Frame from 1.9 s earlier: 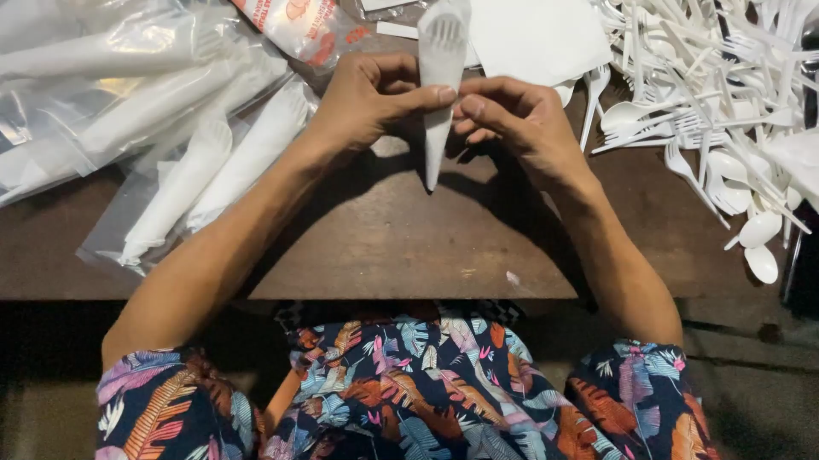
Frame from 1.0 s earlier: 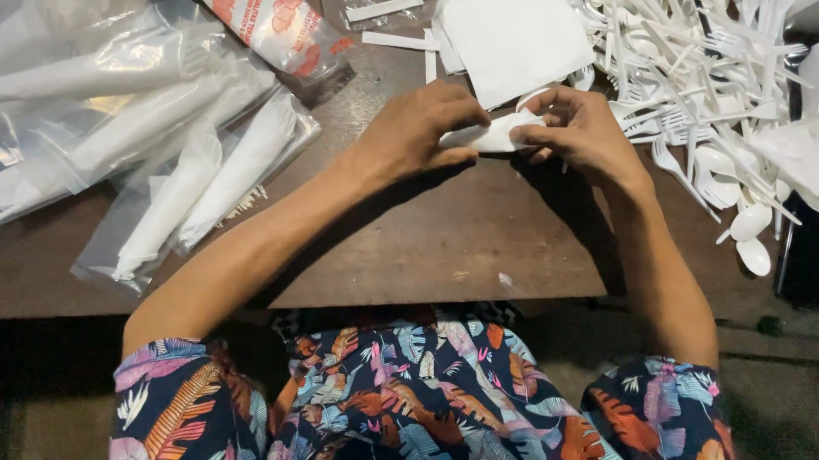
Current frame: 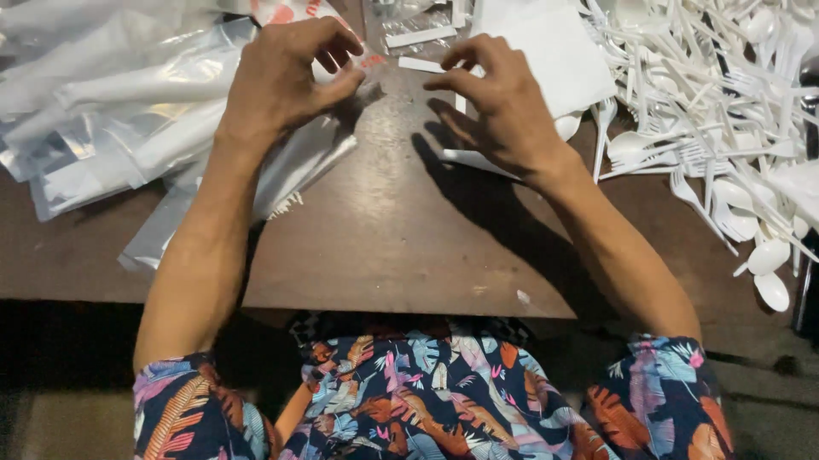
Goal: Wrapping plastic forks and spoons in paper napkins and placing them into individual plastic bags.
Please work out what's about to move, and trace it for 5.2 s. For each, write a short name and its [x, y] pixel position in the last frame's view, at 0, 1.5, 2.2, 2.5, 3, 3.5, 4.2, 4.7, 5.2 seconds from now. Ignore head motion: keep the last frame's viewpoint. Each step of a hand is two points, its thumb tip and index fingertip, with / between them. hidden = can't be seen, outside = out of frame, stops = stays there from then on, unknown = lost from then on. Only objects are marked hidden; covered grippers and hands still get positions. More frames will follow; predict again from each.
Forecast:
clear plastic bag: hidden [426, 124] [408, 126] [402, 145] [392, 152] [399, 144] [414, 138] [406, 148] [418, 146]
left hand: [356, 69]/[353, 56] [428, 132]/[425, 146] [415, 121]/[418, 86] [427, 160]/[424, 108] [417, 157]/[410, 112] [424, 128]/[418, 123] [427, 123]/[409, 121] [430, 201]/[438, 109] [425, 174]/[437, 110]
right hand: [436, 101]/[430, 83] [461, 63]/[452, 57] [470, 100]/[475, 94] [441, 133]/[463, 141] [485, 129]/[488, 100] [477, 125]/[486, 102] [473, 136]/[460, 122] [449, 171]/[441, 119] [444, 163]/[440, 120]

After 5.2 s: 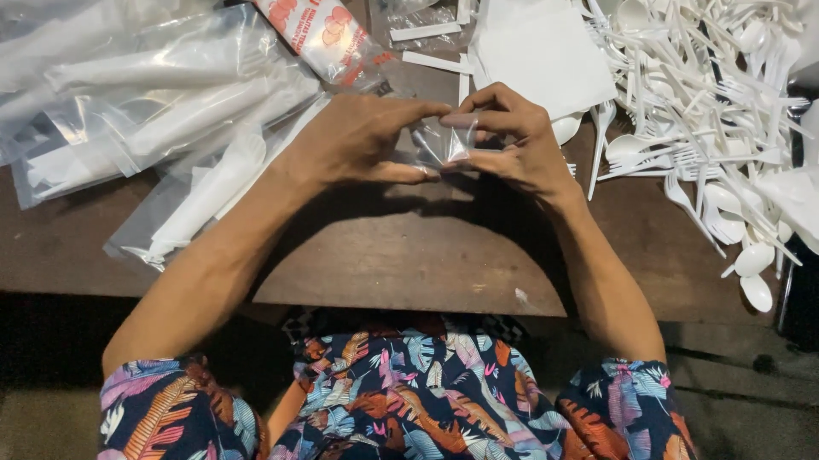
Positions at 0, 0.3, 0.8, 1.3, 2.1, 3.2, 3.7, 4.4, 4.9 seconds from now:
napkin-wrapped plastic cutlery: hidden hidden [504, 163] [502, 166] [503, 171] [520, 146] [541, 167] [528, 168] [525, 159]
clear plastic bag: [422, 144] [425, 140] [414, 130] [415, 131] [415, 132] [435, 158] [416, 131] [420, 180] [406, 182]
left hand: [428, 172]/[442, 108] [420, 156]/[431, 120] [419, 145]/[425, 111] [418, 148]/[425, 112] [417, 145]/[426, 114] [441, 181]/[456, 140] [416, 143]/[423, 106] [454, 178]/[454, 157] [459, 163]/[466, 154]
right hand: [448, 161]/[446, 118] [459, 145]/[452, 120] [519, 160]/[512, 144] [520, 171]/[517, 162] [517, 178]/[510, 164] [524, 143]/[519, 127] [553, 173]/[541, 162] [510, 164]/[499, 134] [504, 159]/[484, 124]

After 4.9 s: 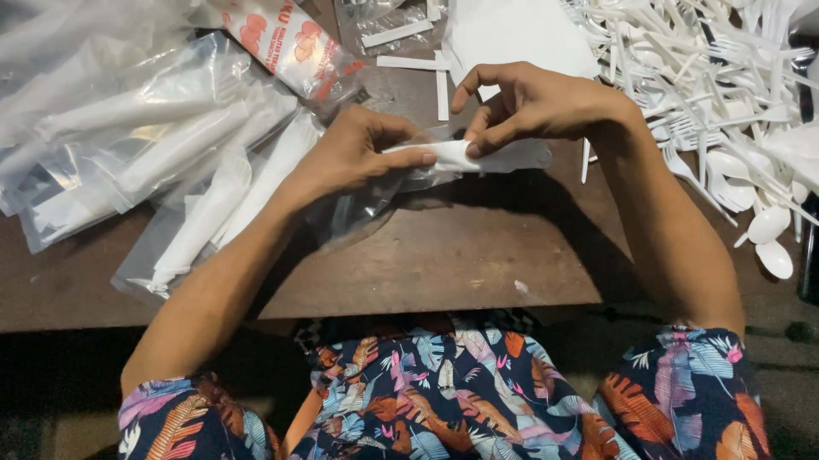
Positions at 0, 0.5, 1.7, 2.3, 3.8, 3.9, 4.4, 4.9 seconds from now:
napkin-wrapped plastic cutlery: [463, 156] [466, 132] [420, 147] [401, 170] [402, 163] [401, 166] [398, 175] [396, 178]
clear plastic bag: [383, 185] [393, 167] [401, 173] [400, 175] [400, 167] [399, 168] [398, 175] [396, 178]
left hand: [431, 161]/[440, 150] [423, 141]/[427, 127] [436, 154]/[433, 127] [437, 149]/[431, 119] [432, 162]/[426, 136] [433, 165]/[424, 139] [427, 156]/[416, 153] [425, 156]/[414, 154]
right hand: [480, 151]/[456, 118] [537, 72]/[490, 100] [474, 124]/[484, 78] [453, 139]/[455, 104] [457, 127]/[461, 98] [452, 136]/[460, 100] [449, 62]/[448, 53] [420, 64]/[413, 64]

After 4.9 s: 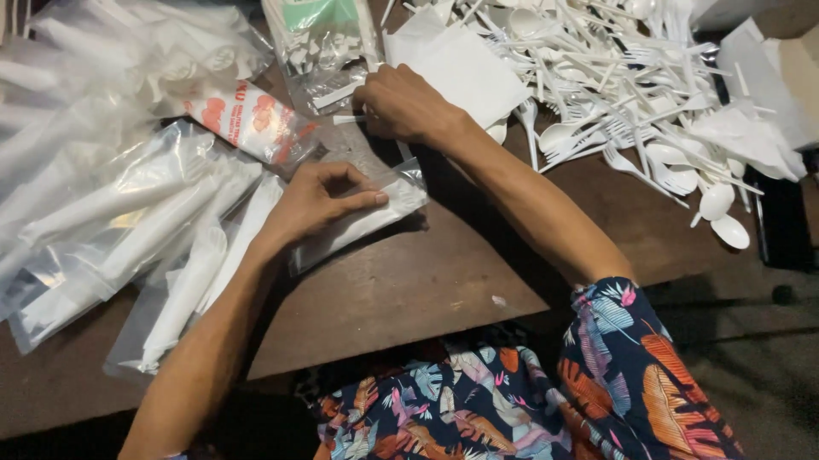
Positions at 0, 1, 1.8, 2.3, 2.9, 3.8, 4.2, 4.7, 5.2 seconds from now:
napkin-wrapped plastic cutlery: [361, 222] [373, 218] [376, 219] [378, 223] [378, 227] [377, 230] [378, 231] [381, 228] [395, 224]
clear plastic bag: [361, 222] [373, 214] [376, 217] [377, 221] [378, 223] [376, 227] [377, 228] [380, 225] [395, 221]
paper-wrapped toothpick: [351, 119] [455, 130] [428, 137] [404, 161] [396, 167] hidden hidden hidden hidden
left hand: [384, 198]/[374, 198] [389, 191]/[381, 167] [391, 192]/[381, 171] [387, 181]/[384, 176] [387, 180]/[384, 175] [389, 180]/[386, 175] [393, 186]/[387, 178] [391, 179]/[386, 169] [396, 182]/[393, 174]
right hand: [370, 116]/[364, 117] [462, 121]/[459, 109] [431, 141]/[424, 130] [416, 155]/[409, 134] [414, 153]/[414, 138] [396, 182]/[393, 126] [397, 168]/[387, 133] [392, 165]/[391, 155] [400, 159]/[403, 144]

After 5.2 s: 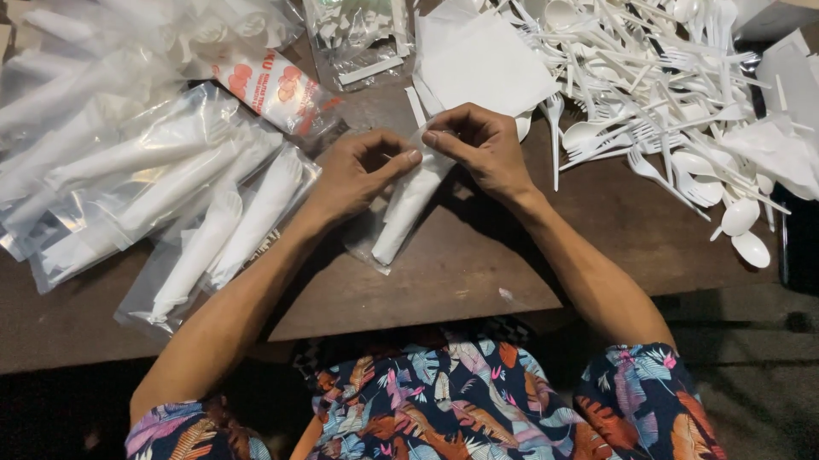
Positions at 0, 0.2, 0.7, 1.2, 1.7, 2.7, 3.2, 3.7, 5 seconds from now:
napkin-wrapped plastic cutlery: [411, 203] [411, 206] [424, 168] [434, 165] [449, 161] [458, 164] [453, 165] [455, 160] [358, 147]
clear plastic bag: [411, 201] [411, 202] [424, 164] [437, 157] [449, 157] [459, 158] [453, 160] [457, 156] [360, 143]
left hand: [417, 160]/[414, 153] [416, 155]/[412, 145] [426, 186]/[418, 154] [433, 181]/[420, 169] [443, 191]/[443, 152] [463, 166]/[458, 151] [465, 181]/[461, 127] [464, 181]/[472, 150] [298, 152]/[294, 149]
right hand: [423, 138]/[427, 123] [420, 142]/[424, 123] [447, 112]/[451, 107] [451, 119]/[460, 93] [447, 135]/[456, 116] [460, 137]/[467, 105] [458, 134]/[464, 120] [466, 109]/[474, 96] [424, 105]/[429, 101]

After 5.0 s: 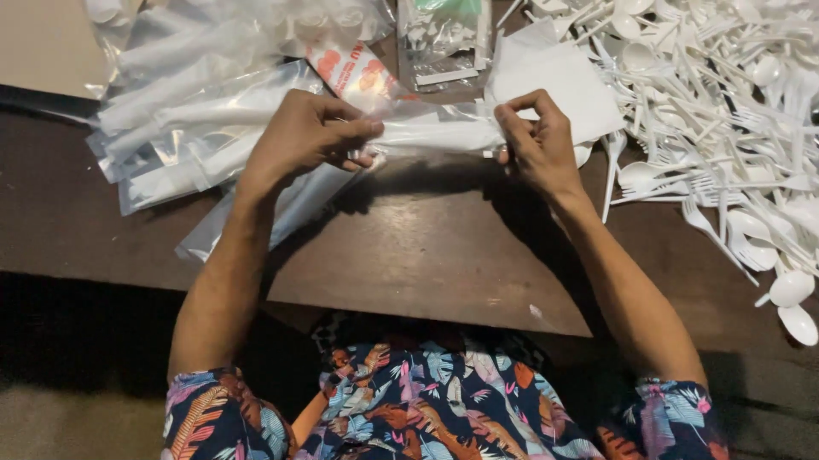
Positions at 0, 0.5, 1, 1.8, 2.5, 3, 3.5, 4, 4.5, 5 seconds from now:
napkin-wrapped plastic cutlery: [433, 135] [212, 75] [258, 79] stops
clear plastic bag: [435, 132] [213, 72] [259, 76] stops
white paper napkin: [559, 89] [559, 89] [559, 89] [604, 93] [638, 85] [702, 72] [612, 164] [537, 205] [553, 211] [572, 211]
left hand: [380, 128]/[374, 127] [126, 56]/[112, 66] outside [520, 95]/[509, 88] [540, 76]/[521, 58] [581, 82]/outside [523, 154]/[544, 105] [498, 176]/[513, 142] [507, 260]/[533, 209] [506, 245]/[545, 193]
right hand: [499, 110]/[503, 108] [305, 51]/[298, 44] [554, 78]/[565, 63] [600, 97]/[620, 95] [624, 84]/[630, 67] [650, 67]/[649, 51] [590, 164]/[594, 149] [558, 220]/[565, 193] [625, 182]/[623, 167] [700, 97]/[715, 66]

